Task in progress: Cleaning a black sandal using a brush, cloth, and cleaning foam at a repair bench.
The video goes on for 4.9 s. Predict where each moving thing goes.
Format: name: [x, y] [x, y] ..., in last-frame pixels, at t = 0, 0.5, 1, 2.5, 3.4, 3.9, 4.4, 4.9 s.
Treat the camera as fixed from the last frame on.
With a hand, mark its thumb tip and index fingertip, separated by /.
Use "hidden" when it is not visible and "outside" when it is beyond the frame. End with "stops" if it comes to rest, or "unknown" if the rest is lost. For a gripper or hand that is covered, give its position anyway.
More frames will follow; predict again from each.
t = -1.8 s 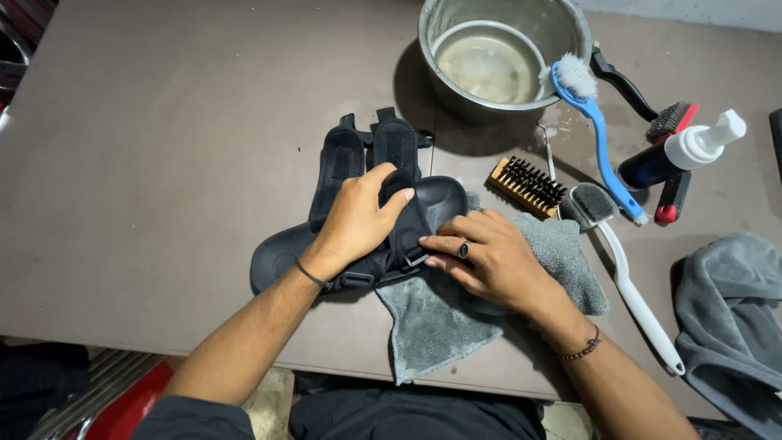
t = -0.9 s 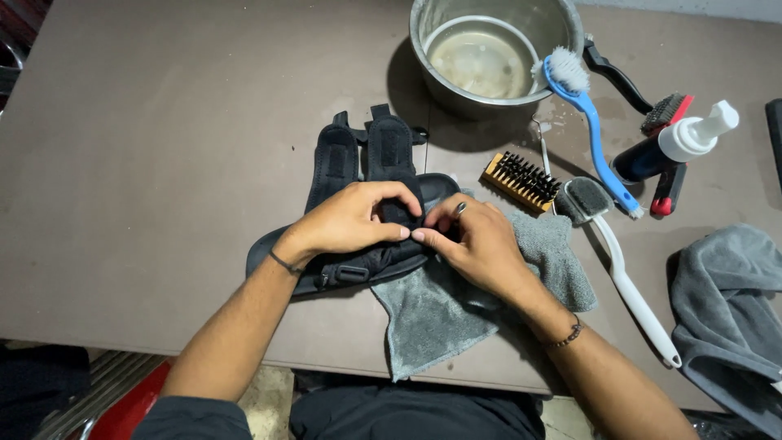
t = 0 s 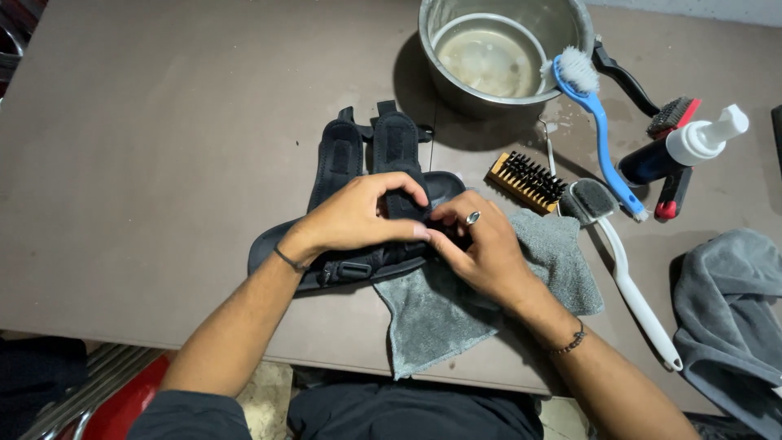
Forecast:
white-handled brush with gray bristles: [618, 258] [618, 258] [618, 258] [612, 260] [504, 260] [497, 249] [510, 238] [502, 246]
gray microfiber cloth: [552, 254] [527, 285] [523, 291] [574, 295] stops
left hand: [421, 231]/[427, 204] [411, 234]/[421, 198] [408, 238]/[417, 214] [415, 233]/[395, 231] [418, 232]/[400, 233] [415, 232]/[405, 231] [413, 231]/[402, 231] [408, 232]/[412, 209]
right hand: [424, 233]/[431, 217] [454, 252]/[454, 237] [472, 259]/[479, 257] [577, 224]/[599, 181] [435, 303]/[410, 267] [443, 273]/[431, 237] [463, 260]/[454, 219] [459, 245]/[434, 223]

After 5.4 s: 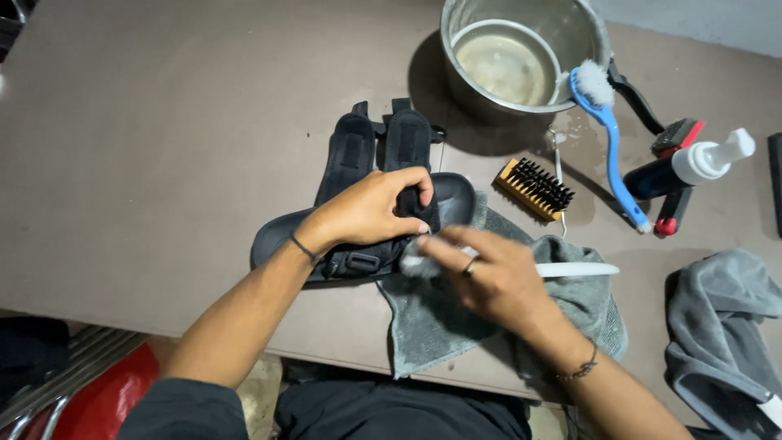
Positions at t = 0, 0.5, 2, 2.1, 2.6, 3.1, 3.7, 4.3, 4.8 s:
white-handled brush with gray bristles: [503, 265] [505, 263] [514, 255] [500, 264] [505, 256] [507, 259] [526, 237] [525, 239] [510, 246]
left hand: [421, 231]/[424, 205] [423, 231]/[427, 205] [423, 228]/[429, 203] [426, 231]/[429, 205] [425, 229]/[427, 203] [424, 231]/[426, 206] [420, 224]/[424, 205] [416, 206]/[423, 199] [418, 202]/[423, 193]
right hand: [450, 262]/[422, 244] [447, 268]/[426, 243] [453, 250]/[435, 221] [437, 274]/[416, 248] [451, 257]/[432, 226] [444, 261]/[426, 232] [484, 226]/[486, 194] [466, 216]/[456, 190] [460, 234]/[438, 213]

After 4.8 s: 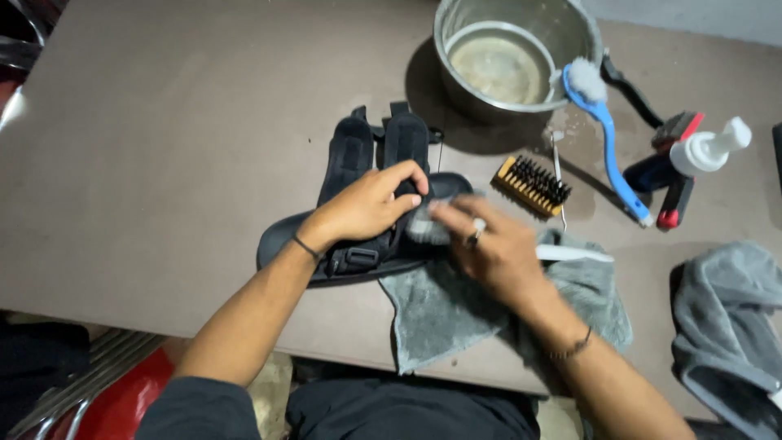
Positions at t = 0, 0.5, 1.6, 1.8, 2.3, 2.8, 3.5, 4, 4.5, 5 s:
white-handled brush with gray bristles: [506, 242] [510, 241] [531, 237] [592, 212] [637, 230] [587, 203] [595, 195] stops
gray microfiber cloth: [582, 293] [582, 293] [582, 293] [582, 293] [582, 293] [582, 293] [533, 274] [482, 227] [472, 233] [456, 239]
right hand: [458, 232]/[434, 211] [458, 238]/[450, 201] [487, 220]/[503, 177] [559, 222]/[577, 165] [569, 209]/[600, 166] [534, 204]/[571, 149] [528, 275]/[516, 244] [437, 235]/[421, 215] [426, 254]/[421, 228] [427, 270]/[419, 227]

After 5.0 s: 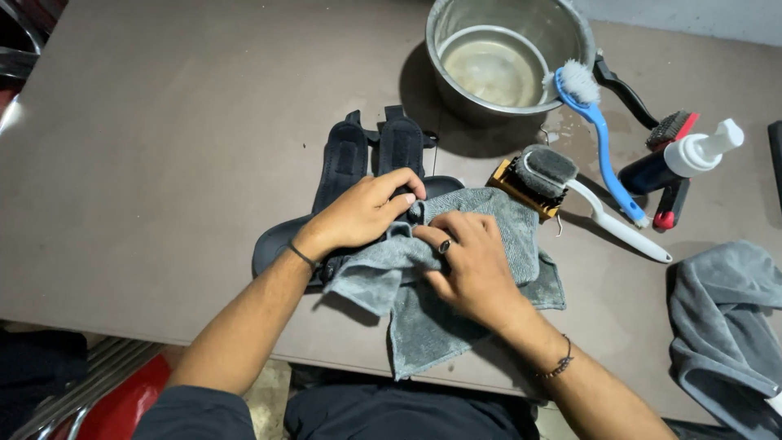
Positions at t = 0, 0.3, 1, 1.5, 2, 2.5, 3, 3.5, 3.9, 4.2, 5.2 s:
black strap sandal: [358, 233] [359, 233] [359, 235] [357, 234] [361, 229] [354, 230] [353, 221] [409, 251] [402, 261] [404, 261] [398, 250]
gray microfiber cloth: [452, 242] [456, 241] [457, 250] [591, 291] [639, 303] stops
damp gray microfiber cloth: [440, 326] [440, 326] [440, 326] [440, 326] [469, 286] [468, 274] [468, 275] [537, 292] stops
left hand: [410, 198]/[419, 198] [410, 200]/[420, 200] [408, 203]/[420, 203] [410, 203]/[424, 204] [389, 301]/[413, 227] [385, 240]/[383, 208] [388, 232]/[383, 195] [476, 305]/[480, 253] [315, 207]/[301, 207] [348, 226]/[336, 240] [314, 209]/[313, 211]
right hand: [424, 273]/[415, 230] [429, 261]/[428, 239] [442, 271]/[446, 256] [596, 299]/[595, 245] [435, 362]/[439, 302] [400, 336]/[393, 311] [451, 273]/[486, 220] [498, 208]/[515, 169] [426, 357]/[431, 341] [412, 356]/[406, 341] [434, 292]/[460, 307]

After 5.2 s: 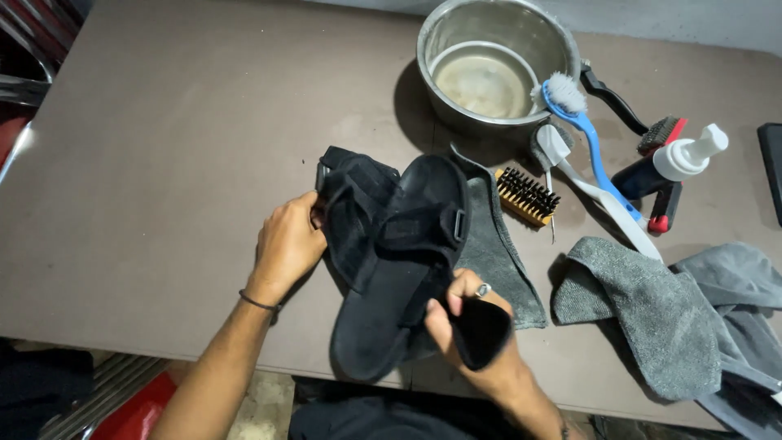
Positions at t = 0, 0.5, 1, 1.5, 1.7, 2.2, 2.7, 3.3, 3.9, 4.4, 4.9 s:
black strap sandal: [397, 263] [425, 248] stops
wooden brush with black bristles: [528, 197] [528, 197] [528, 197] [528, 197] [528, 197] [547, 200] [430, 238] [436, 163] [471, 76] [475, 47] [468, 36]
left hand: [314, 224]/[314, 227] [321, 220]/[331, 207] [364, 209]/[362, 194] [398, 224]/[376, 230] [389, 227]/[367, 225] [386, 225]/[368, 219] [379, 214]/[380, 208] [375, 211]/[377, 214] [372, 207]/[372, 212] [374, 207]/[373, 210] [376, 202]/[372, 207]
right hand: [433, 303]/[458, 317] [474, 252]/[485, 238] [421, 322]/[430, 271] [557, 228]/[560, 201] [575, 211]/[578, 179] [548, 206]/[574, 159] [424, 250]/[410, 213] [446, 177]/[431, 136] [467, 70]/[476, 77] [457, 40]/[484, 59] [476, 54]/[478, 1]

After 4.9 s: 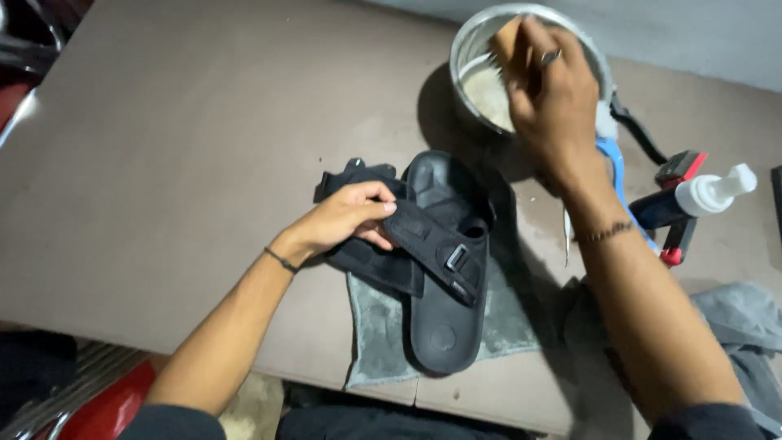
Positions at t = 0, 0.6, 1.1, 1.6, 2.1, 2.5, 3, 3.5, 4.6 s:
wooden brush with black bristles: [513, 51] [459, 269] [430, 267] [415, 216] [411, 214] [428, 221] [432, 214] [434, 212] [450, 218]
left hand: [395, 208]/[390, 213] [394, 209]/[400, 211] [391, 201]/[399, 212] [392, 212]/[404, 211] [401, 243]/[412, 216] [398, 231]/[404, 217] [394, 227]/[404, 215] [397, 224]/[406, 213] [407, 229]/[408, 218]
right hand: [517, 70]/[528, 18] [463, 293]/[443, 245] [425, 285]/[409, 238] [410, 232]/[399, 189] [411, 228]/[398, 186] [430, 242]/[416, 204] [438, 238]/[427, 204] [433, 233]/[442, 193] [451, 238]/[457, 192]

